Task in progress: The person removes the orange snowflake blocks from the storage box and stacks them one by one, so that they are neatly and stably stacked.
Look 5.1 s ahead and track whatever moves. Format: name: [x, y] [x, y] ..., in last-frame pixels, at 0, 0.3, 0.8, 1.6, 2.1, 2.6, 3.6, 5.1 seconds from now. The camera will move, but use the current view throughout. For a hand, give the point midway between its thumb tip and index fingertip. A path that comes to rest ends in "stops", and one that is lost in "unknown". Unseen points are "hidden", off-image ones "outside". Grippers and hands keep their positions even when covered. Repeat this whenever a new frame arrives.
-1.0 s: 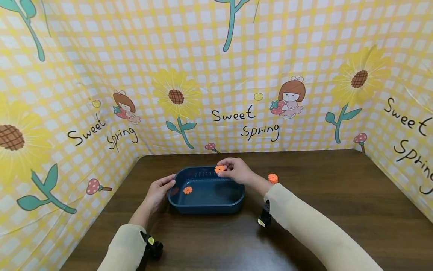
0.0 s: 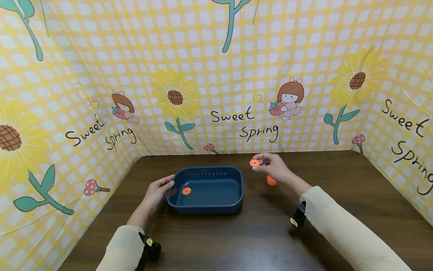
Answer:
orange snowflake block: [255, 162] [262, 165] [272, 171] [272, 176] stops
right hand: [245, 163] [253, 165] [262, 170] [263, 174] [262, 176] [263, 177] [262, 169] [193, 170]

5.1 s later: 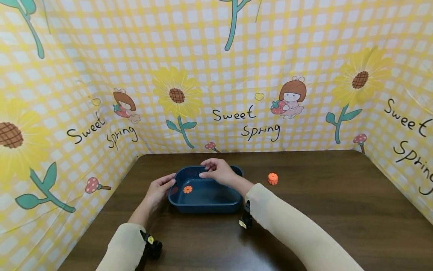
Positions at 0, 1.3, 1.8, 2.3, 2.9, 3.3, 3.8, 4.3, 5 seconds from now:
orange snowflake block: [187, 189] hidden [188, 191] [187, 193] [188, 194] [191, 197] [194, 202] stops

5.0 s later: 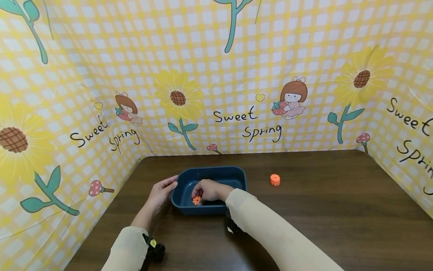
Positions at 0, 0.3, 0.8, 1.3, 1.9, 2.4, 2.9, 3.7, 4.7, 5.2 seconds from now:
orange snowflake block: [197, 200] [197, 199] [198, 198] [202, 194] [208, 183] [225, 170] [250, 165] [274, 170] [275, 176] [275, 177]
right hand: [189, 200] [190, 199] [190, 198] [193, 193] [200, 182] [216, 170] [241, 165] [264, 170] [267, 175] [266, 176]

